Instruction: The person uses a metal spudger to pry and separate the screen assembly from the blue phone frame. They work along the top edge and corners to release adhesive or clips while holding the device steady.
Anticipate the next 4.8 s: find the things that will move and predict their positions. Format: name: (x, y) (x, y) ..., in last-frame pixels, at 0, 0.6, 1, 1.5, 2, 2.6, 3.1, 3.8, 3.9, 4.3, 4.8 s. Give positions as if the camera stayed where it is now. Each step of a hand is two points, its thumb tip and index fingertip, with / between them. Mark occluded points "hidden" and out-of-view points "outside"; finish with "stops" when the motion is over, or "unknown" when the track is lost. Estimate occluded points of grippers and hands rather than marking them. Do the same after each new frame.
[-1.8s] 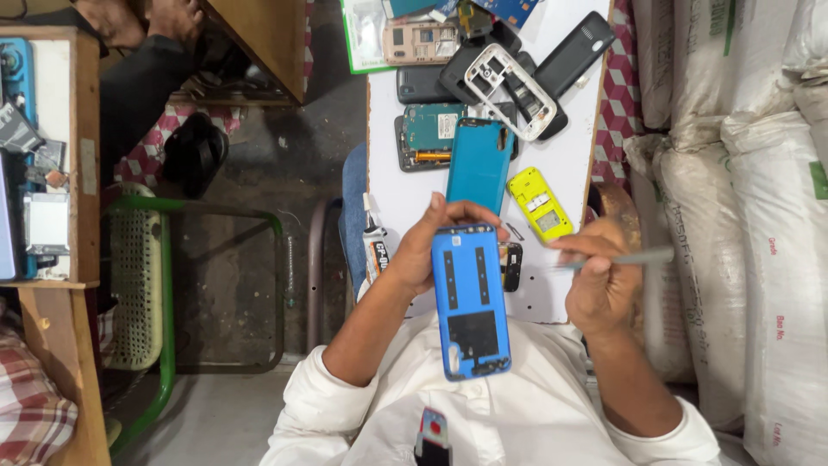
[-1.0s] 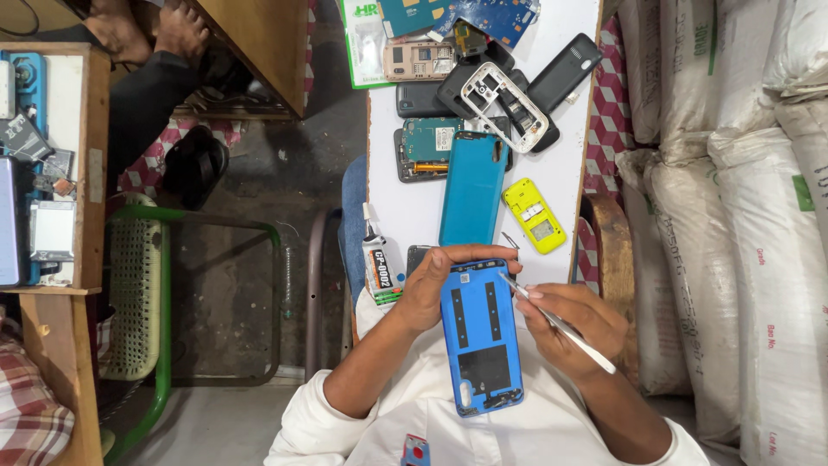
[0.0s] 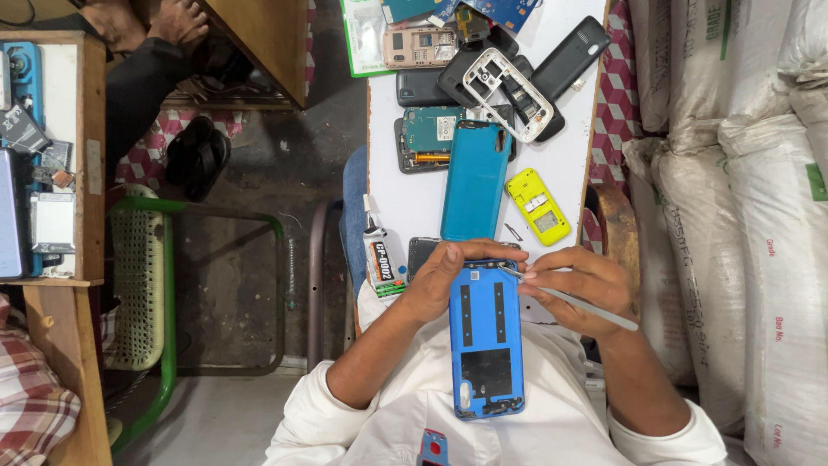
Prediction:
slim metal prying tool (tweezers): (571, 299) (578, 308) (582, 305) (584, 301) (580, 304) (622, 286) (546, 285) (525, 278) (524, 277) (532, 278) (537, 283)
left hand: (453, 247)/(519, 260) (495, 281)/(510, 257) (496, 280)/(509, 257) (495, 280)/(509, 258) (492, 278)/(507, 259) (482, 276)/(500, 257) (477, 280)/(495, 233) (478, 284)/(499, 232) (480, 285)/(501, 231) (480, 287)/(498, 229) (478, 285)/(493, 225)
right hand: (520, 289)/(532, 277) (518, 288)/(533, 278) (523, 286)/(542, 278) (525, 284)/(544, 278) (522, 289)/(540, 278) (579, 277)/(577, 265) (520, 288)/(507, 272) (526, 289)/(513, 269) (523, 288)/(512, 267) (514, 294)/(510, 268) (513, 281)/(512, 266)

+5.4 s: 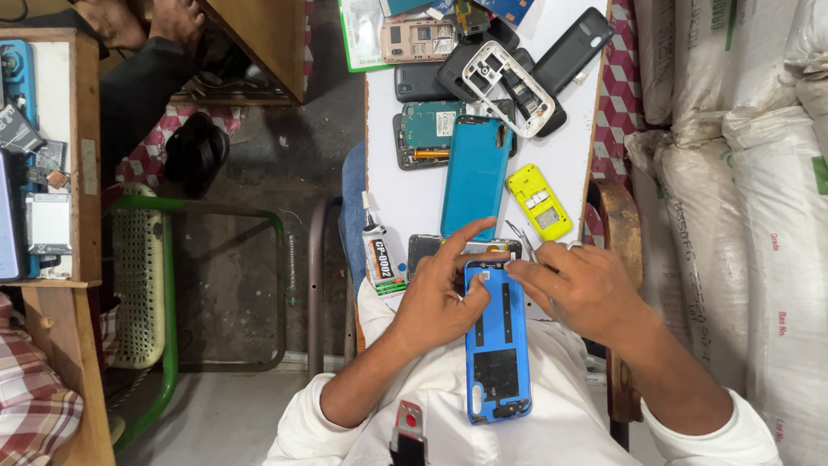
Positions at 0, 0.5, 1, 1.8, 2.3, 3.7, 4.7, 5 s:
slim metal prying tool (tweezers): (543, 277) (532, 287) (533, 285) (532, 280) (601, 300) (580, 316) (583, 320) (584, 323)
left hand: (481, 280)/(492, 216) (478, 281)/(493, 219) (479, 281)/(493, 222) (482, 282)/(494, 221) (473, 276)/(486, 220) (480, 284)/(495, 231) (501, 286)/(505, 258) (513, 275)/(505, 266)
right hand: (519, 286)/(513, 270) (512, 285)/(511, 265) (513, 275)/(512, 262) (514, 286)/(512, 266) (570, 274)/(561, 246) (535, 287)/(533, 277) (529, 288)/(531, 278) (529, 283)/(534, 279)

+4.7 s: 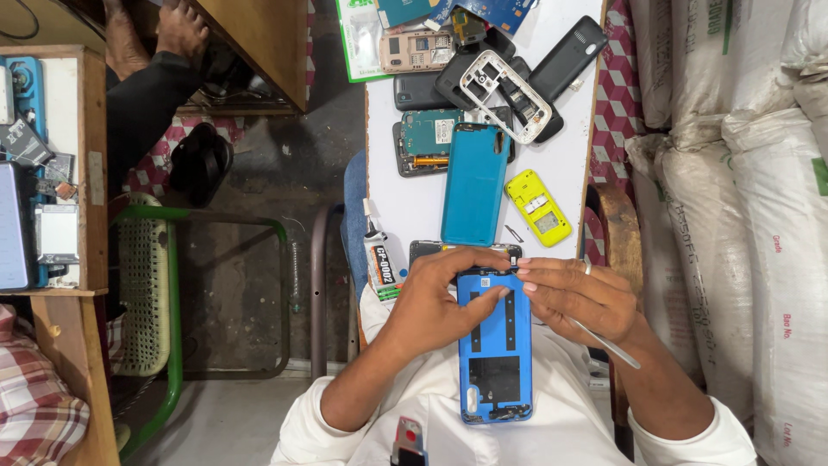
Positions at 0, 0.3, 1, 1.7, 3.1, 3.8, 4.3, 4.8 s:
slim metal prying tool (tweezers): (580, 325) (581, 328) (577, 320) (579, 322) (586, 337) (576, 341) (581, 342) (583, 341)
left hand: (498, 292)/(502, 263) (510, 281)/(502, 272) (498, 295)/(503, 283) (500, 288)/(504, 275) (498, 321)/(497, 269) (496, 319)/(495, 270) (496, 320)/(497, 271) (499, 316)/(502, 272)
right hand: (526, 293)/(528, 283) (526, 289)/(530, 285) (523, 287)/(535, 288) (528, 286)/(537, 287) (529, 306)/(537, 298) stops

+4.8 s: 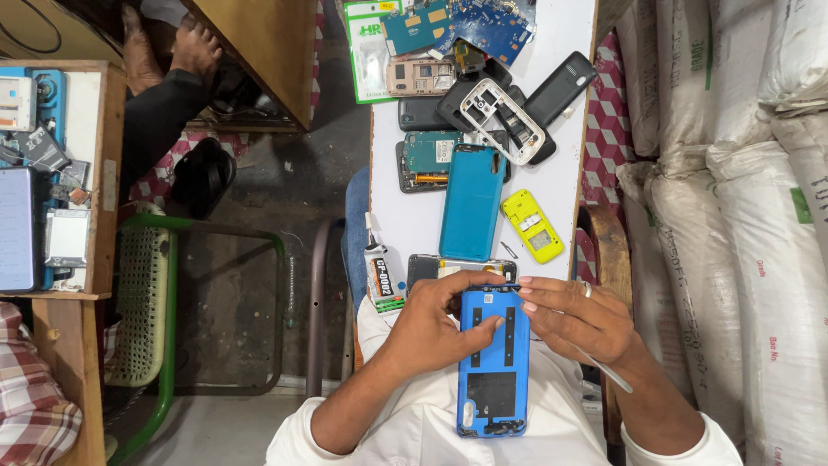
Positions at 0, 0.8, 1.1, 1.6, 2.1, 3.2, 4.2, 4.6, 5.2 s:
slim metal prying tool (tweezers): (577, 347) (581, 343) (605, 327) (543, 304) (523, 296) (530, 311) (532, 304) (543, 314) (522, 310)
right hand: (525, 310)/(528, 302) (528, 310)/(530, 305) (553, 311)/(558, 293) (511, 308)/(509, 289) (517, 297)/(510, 281) (512, 295)/(512, 280) (509, 291)/(511, 279) (516, 295)/(518, 284) (509, 301)/(508, 283)

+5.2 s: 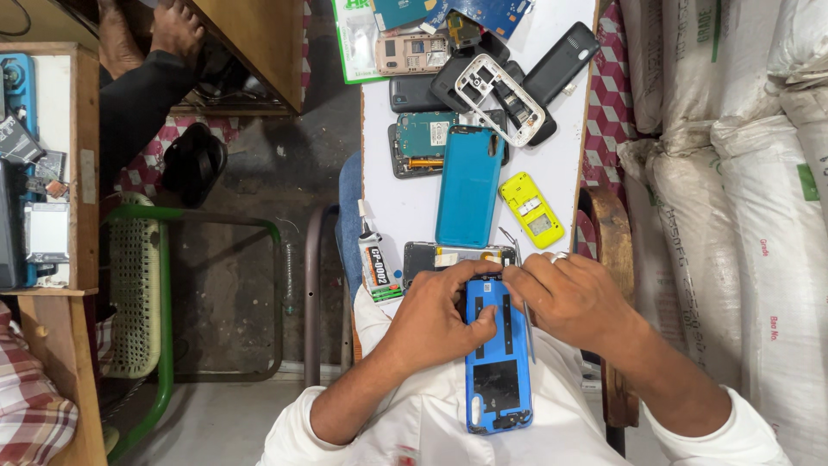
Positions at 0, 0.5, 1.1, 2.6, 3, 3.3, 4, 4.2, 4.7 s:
blue phone back housing: (498, 355) (498, 352) (499, 354) (498, 354) (489, 334) (490, 326) (495, 339) stops
slim metal prying tool (tweezers): (525, 300) (532, 295) (532, 299) (529, 302) (573, 302) (578, 317) (564, 315) stops
left hand: (492, 312)/(495, 269) (493, 312)/(496, 270) (492, 312)/(495, 270) (492, 310)/(495, 268) (486, 292)/(493, 251) (486, 286)/(491, 247) (494, 297)/(500, 258) (494, 296)/(501, 258) (493, 283)/(502, 258)
right hand: (512, 290)/(510, 272) (511, 284)/(513, 267) (514, 288)/(512, 278) (509, 286)/(514, 273) (540, 278)/(540, 258) (538, 291)/(548, 275) (525, 294)/(533, 284) (530, 292)/(531, 280) (525, 287)/(529, 279)

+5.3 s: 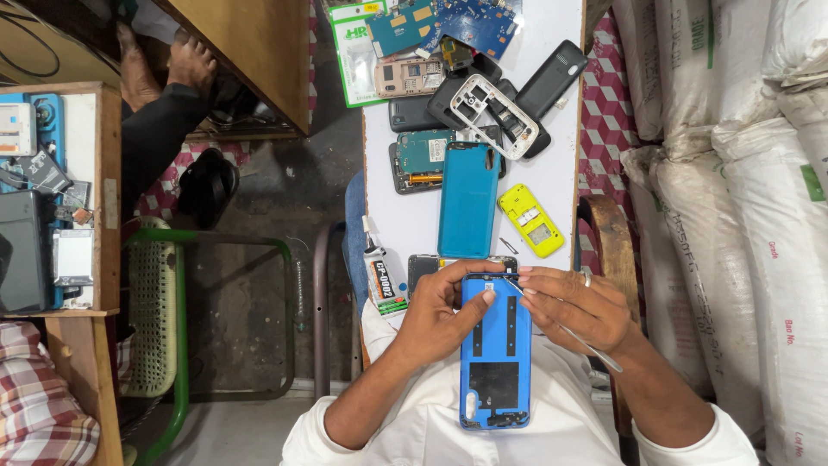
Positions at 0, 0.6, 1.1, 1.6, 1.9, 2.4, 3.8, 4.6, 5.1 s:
slim metal prying tool (tweezers): (563, 326) (566, 326) (596, 316) (572, 323) (564, 319) (566, 323) (599, 313) (561, 346) (580, 322)
right hand: (522, 297)/(529, 291) (524, 301)/(528, 293) (554, 293)/(560, 283) (529, 295)/(539, 282) (525, 292)/(534, 280) (526, 295)/(531, 289) (565, 295)/(570, 284) (525, 306)/(527, 298) (531, 297)/(535, 289)

